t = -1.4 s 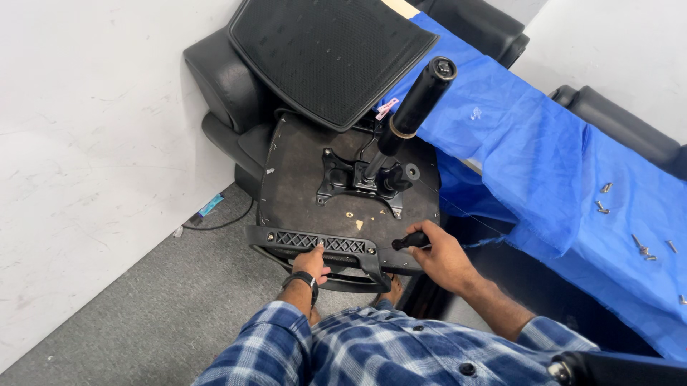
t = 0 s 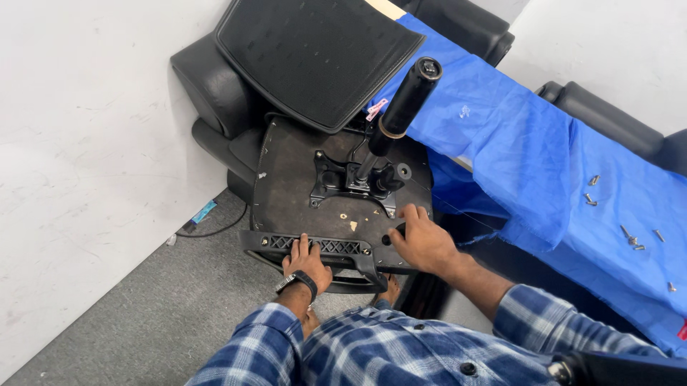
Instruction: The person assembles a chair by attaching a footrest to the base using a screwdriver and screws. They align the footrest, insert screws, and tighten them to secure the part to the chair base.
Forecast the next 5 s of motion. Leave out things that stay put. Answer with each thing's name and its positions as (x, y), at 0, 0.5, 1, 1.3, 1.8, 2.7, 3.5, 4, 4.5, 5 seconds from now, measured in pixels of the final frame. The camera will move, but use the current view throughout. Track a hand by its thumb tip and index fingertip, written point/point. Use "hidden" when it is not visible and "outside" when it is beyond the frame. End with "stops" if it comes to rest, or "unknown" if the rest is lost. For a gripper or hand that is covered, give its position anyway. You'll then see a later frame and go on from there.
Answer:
left hand: (326, 270)/(315, 244) (329, 270)/(320, 244) (329, 268)/(320, 244) (329, 268)/(320, 245) (323, 265)/(316, 242) (292, 249)/(275, 229) (276, 238)/(292, 255) (277, 239)/(289, 257) (281, 240)/(290, 261) (286, 243)/(291, 258)
right hand: (394, 236)/(403, 218) (401, 238)/(404, 218) (400, 238)/(400, 218) (402, 229)/(410, 221) (404, 236)/(416, 223) (403, 239)/(413, 229) (401, 246)/(406, 227) stops

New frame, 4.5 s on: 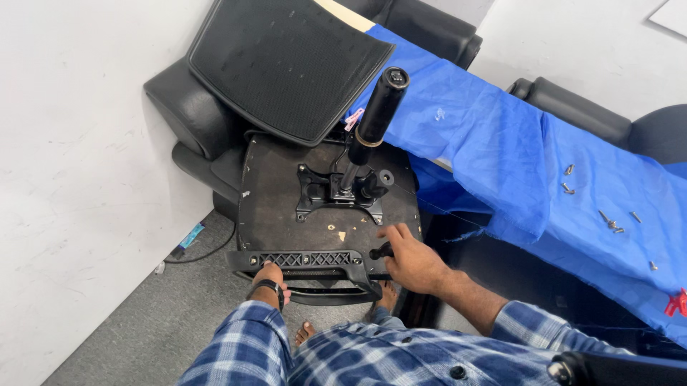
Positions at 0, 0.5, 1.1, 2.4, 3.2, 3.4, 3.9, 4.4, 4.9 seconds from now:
left hand: (266, 259)/(278, 279) (272, 261)/(279, 275) (272, 260)/(280, 275) (295, 272)/(282, 246) stops

